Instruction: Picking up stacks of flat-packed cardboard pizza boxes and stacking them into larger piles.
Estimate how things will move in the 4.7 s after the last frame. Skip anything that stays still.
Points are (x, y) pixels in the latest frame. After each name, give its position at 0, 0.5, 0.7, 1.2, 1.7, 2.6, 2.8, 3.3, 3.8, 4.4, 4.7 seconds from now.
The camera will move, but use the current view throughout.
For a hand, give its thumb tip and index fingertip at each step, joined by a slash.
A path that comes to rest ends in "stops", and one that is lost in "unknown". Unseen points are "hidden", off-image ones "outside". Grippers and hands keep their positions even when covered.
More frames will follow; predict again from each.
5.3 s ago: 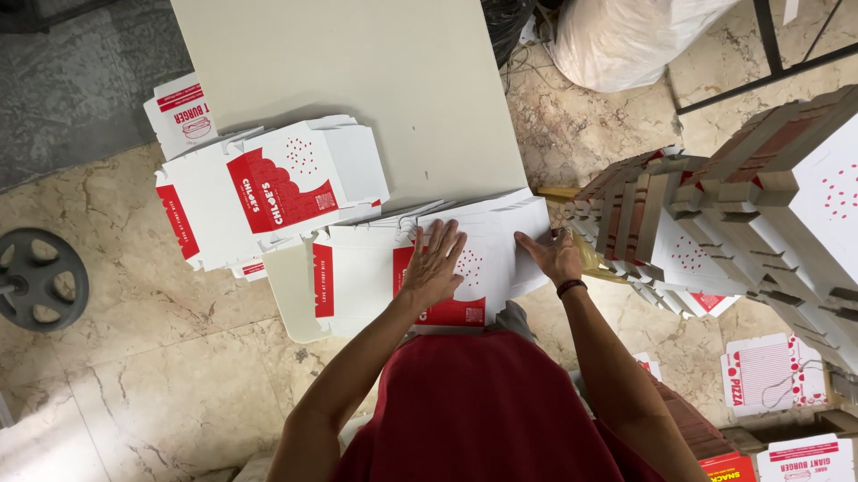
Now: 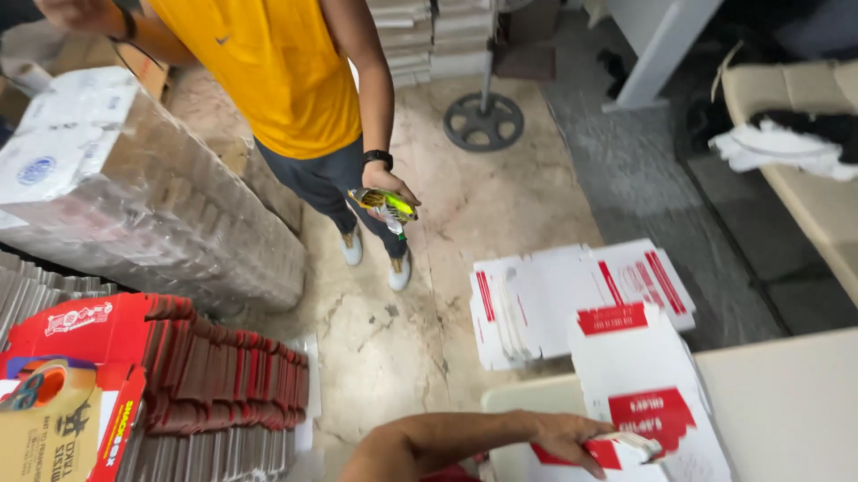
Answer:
thick stack of red and white Chloe's flat boxes: (619, 455) outside outside outside outside outside outside outside outside outside outside
left hand: (599, 474)/(615, 447) outside/(607, 461) outside/(608, 476) outside outside outside outside outside outside outside outside

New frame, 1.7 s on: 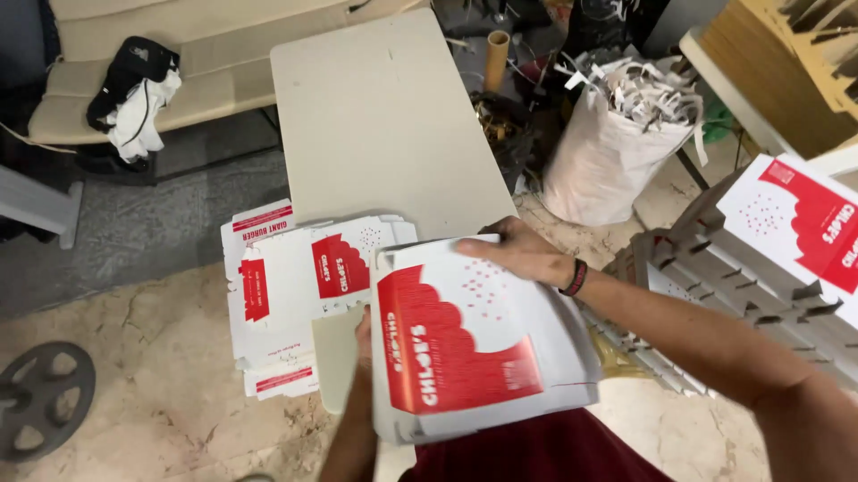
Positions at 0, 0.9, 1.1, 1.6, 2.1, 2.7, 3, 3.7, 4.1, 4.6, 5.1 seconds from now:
thick stack of red and white Chloe's flat boxes: (476, 341) (482, 359) (495, 348) (497, 343) (504, 339) (503, 350) (508, 351) (506, 350) (512, 339) (511, 336) (511, 330)
left hand: (375, 309)/(394, 304) (362, 286)/(363, 319) (361, 279)/(365, 314) (363, 273)/(371, 306) (376, 275)/(363, 305) (369, 287)/(373, 319) (374, 285)/(375, 318) (376, 281)/(374, 314) (383, 274)/(379, 308) (384, 273)/(380, 307) (396, 267)/(383, 296)
right hand: (454, 254)/(486, 269) (559, 234)/(519, 237) (563, 314)/(538, 305) (563, 296)/(543, 297) (568, 328)/(537, 292) (568, 310)/(544, 256) (568, 301)/(536, 277) (565, 320)/(536, 276) (567, 320)/(538, 276) (561, 309)/(540, 259) (554, 329)/(535, 257)

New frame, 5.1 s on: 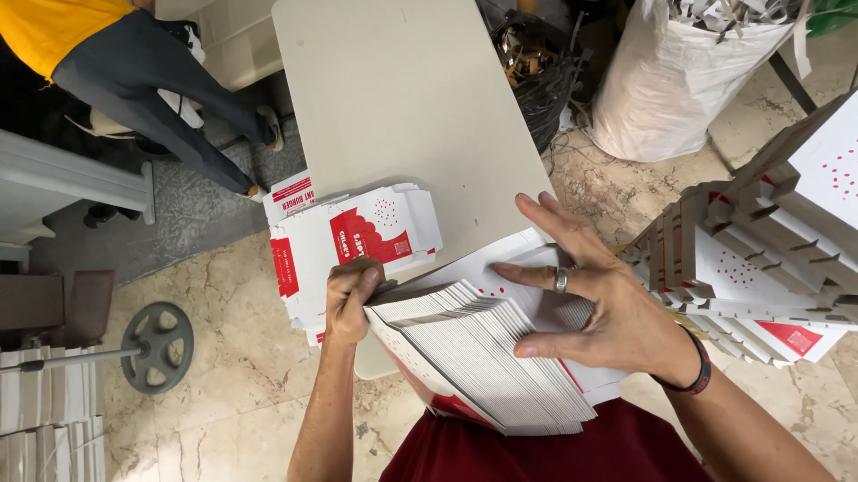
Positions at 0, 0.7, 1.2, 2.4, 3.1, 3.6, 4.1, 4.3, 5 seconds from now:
left hand: (372, 270)/(365, 298) (373, 271)/(361, 297) (375, 268)/(367, 296) (385, 268)/(374, 295) (388, 266)/(377, 294) (391, 267)/(377, 293) (395, 265)/(381, 293) stops
right hand: (518, 352)/(500, 270) (532, 297)/(498, 267) (516, 339)/(498, 272) (517, 336)/(500, 277) (512, 347)/(493, 276) (520, 302)/(489, 278) (514, 345)/(496, 285) (515, 342)/(496, 284) (514, 309)/(486, 286)

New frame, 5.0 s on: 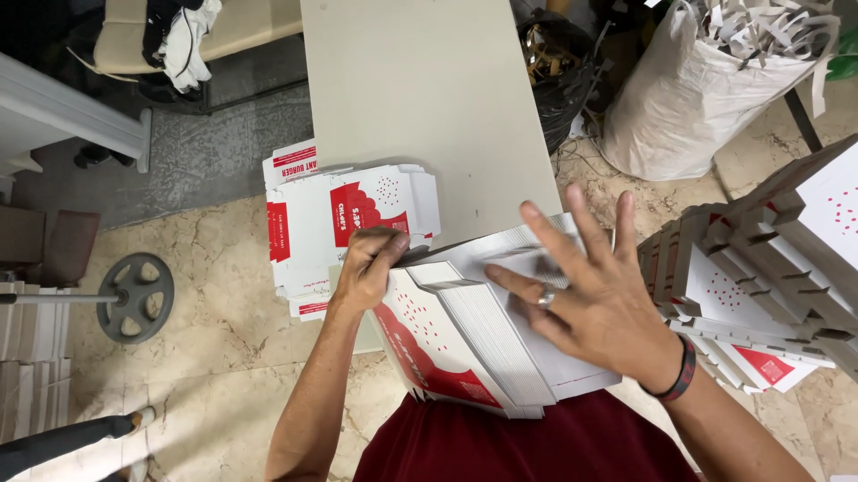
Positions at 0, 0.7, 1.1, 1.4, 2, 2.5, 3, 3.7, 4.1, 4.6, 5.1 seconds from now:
left hand: (401, 237)/(378, 263) (402, 236)/(379, 263) (406, 236)/(381, 262) (409, 238)/(386, 264) (413, 239)/(388, 266) (411, 236)/(386, 263) (411, 233)/(389, 262) (413, 242)/(389, 267) (415, 245)/(388, 270) (411, 243)/(390, 269) (475, 249)/(427, 253)
right hand: (514, 293)/(491, 264) (503, 317)/(492, 264) (506, 323)/(490, 273) (506, 328)/(496, 275) (499, 336)/(492, 282) (500, 324)/(494, 276) (496, 316)/(475, 282) (491, 330)/(492, 294) (491, 341)/(469, 298) (488, 342)/(477, 298) (484, 269)/(507, 205)

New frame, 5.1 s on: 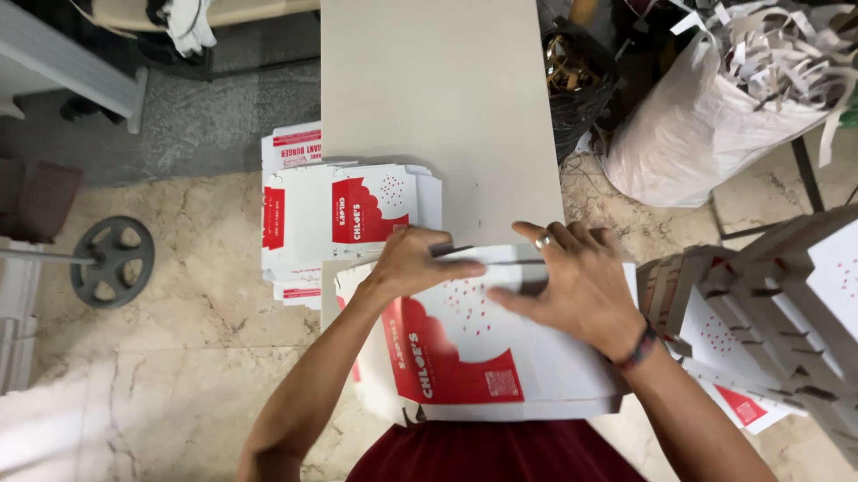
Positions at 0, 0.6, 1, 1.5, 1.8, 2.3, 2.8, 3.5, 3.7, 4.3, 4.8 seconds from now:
thick stack of red and white Chloe's flat boxes: (483, 337) (481, 313) (476, 313) stops
single red and white Chloe's flat box: (351, 212) (351, 212) (351, 212) (349, 208) (417, 276) (464, 315) (448, 312) stops
thinner stack of red and white Chloe's flat boxes: (354, 214) (354, 214) (354, 214) (354, 214) (354, 214) (354, 214) (361, 216) (372, 218) (379, 217) (387, 217) (397, 204)
left hand: (482, 272)/(431, 269) (522, 264)/(499, 260) (448, 249)/(443, 220) (378, 241)/(382, 240) (448, 321)/(460, 309) (317, 250)/(307, 239) (278, 211)/(245, 217) (294, 218)/(278, 208) (301, 222)/(290, 211) (312, 210)/(288, 202) (287, 219)/(287, 199)
right hand: (491, 296)/(521, 233) (528, 282)/(553, 266) (518, 277)/(543, 255) (511, 288)/(523, 267) (485, 274)/(490, 266) (538, 318)/(554, 327) (494, 266)/(517, 271) (412, 188)/(442, 194) (413, 192)/(436, 188) (404, 179)/(427, 181) (452, 196)/(452, 180)

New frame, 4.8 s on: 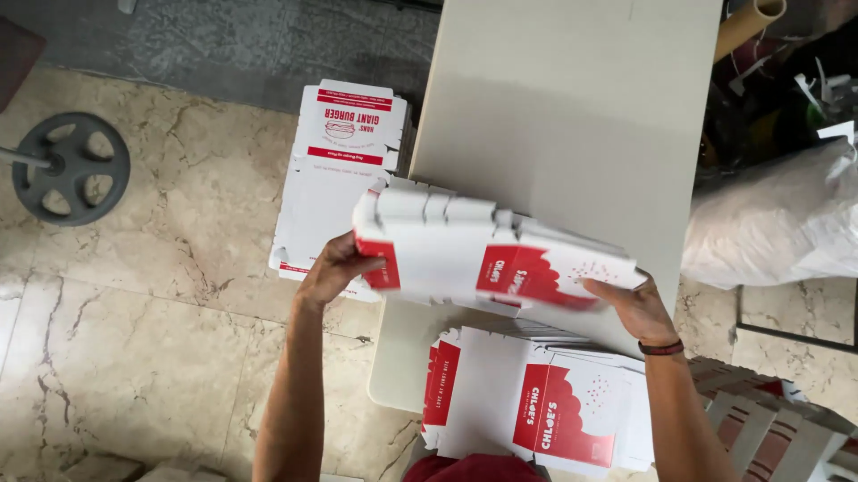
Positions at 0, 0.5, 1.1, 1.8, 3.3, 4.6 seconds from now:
thinner stack of red and white Chloe's flat boxes: (493, 257) (495, 266) (500, 249) (607, 472) outside outside
left hand: (384, 268)/(387, 239) (397, 281)/(386, 235) (434, 277)/(416, 293) (563, 422)/(552, 388) (677, 476)/outside outside
right hand: (589, 290)/(591, 269) (588, 278)/(622, 242) (592, 260)/(614, 255) outside outside outside

